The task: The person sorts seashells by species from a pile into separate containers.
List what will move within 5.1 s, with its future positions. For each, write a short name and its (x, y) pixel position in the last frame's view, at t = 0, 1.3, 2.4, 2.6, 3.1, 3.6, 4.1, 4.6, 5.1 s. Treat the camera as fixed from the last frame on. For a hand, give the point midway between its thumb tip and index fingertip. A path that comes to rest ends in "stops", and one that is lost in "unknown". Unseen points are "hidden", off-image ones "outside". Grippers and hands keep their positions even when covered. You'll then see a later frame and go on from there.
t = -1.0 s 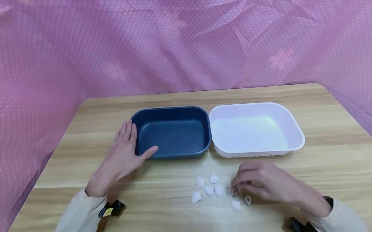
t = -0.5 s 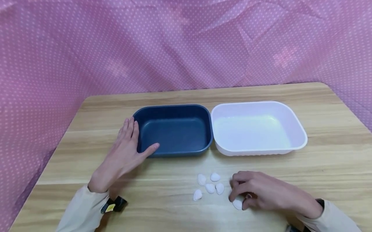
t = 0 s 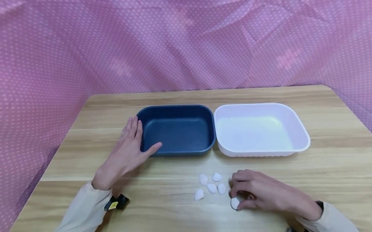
white cockle shell: (235, 203) (188, 145) (174, 137) stops
right hand: (231, 203) (186, 146) (172, 137) (174, 139) (173, 134) (199, 157) (214, 189) (219, 191) (225, 189)

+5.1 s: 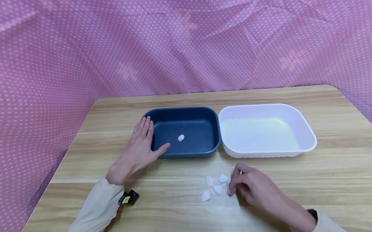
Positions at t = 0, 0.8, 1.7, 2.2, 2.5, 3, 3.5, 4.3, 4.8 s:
white cockle shell: (229, 190) (234, 187) (234, 187) (233, 187) (232, 185) (231, 181) (228, 180) (220, 171) (215, 167)
right hand: (230, 189) (230, 188) (232, 187) (231, 187) (231, 186) (230, 183) (228, 181) (219, 171) (215, 168)

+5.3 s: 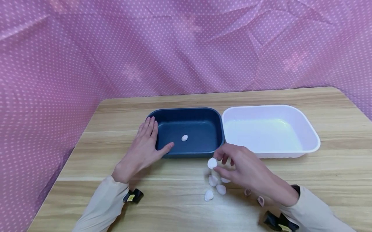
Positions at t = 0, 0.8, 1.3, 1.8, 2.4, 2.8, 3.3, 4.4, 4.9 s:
white cockle shell: (212, 163) (208, 151) (201, 144) (195, 137) stops
right hand: (212, 164) (208, 152) (201, 144) (194, 138) (192, 140) (194, 143) (196, 132) (224, 180) (225, 182)

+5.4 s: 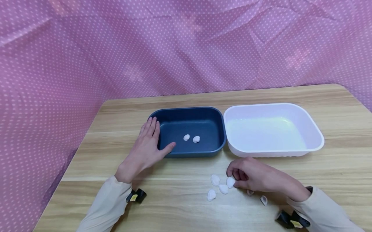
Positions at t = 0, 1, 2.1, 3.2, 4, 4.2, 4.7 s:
white cockle shell: (230, 182) (228, 180) (220, 167) (205, 144) (200, 133) (198, 131) (193, 128)
right hand: (227, 180) (225, 179) (219, 167) (205, 146) (200, 133) (198, 131) (193, 128)

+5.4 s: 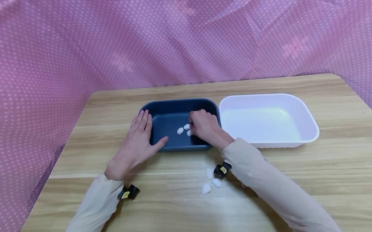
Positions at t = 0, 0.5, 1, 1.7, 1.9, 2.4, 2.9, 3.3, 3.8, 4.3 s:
white cockle shell: (210, 173) (210, 173) (210, 173) (210, 173) (210, 173) (210, 174) (210, 173) (210, 172) (210, 172) (205, 167)
right hand: (189, 126) (193, 129) (209, 170) (208, 171) (207, 172) (208, 172) (208, 172) (208, 171) (208, 171) (204, 167)

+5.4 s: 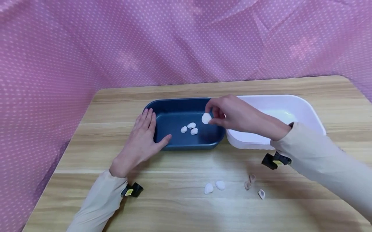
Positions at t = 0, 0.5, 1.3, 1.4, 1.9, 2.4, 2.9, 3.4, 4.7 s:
white cockle shell: (206, 119) (202, 120) (201, 127) stops
right hand: (206, 118) (201, 120) (201, 125) (201, 124) (203, 124) (214, 163) (215, 189) (217, 188) (217, 184)

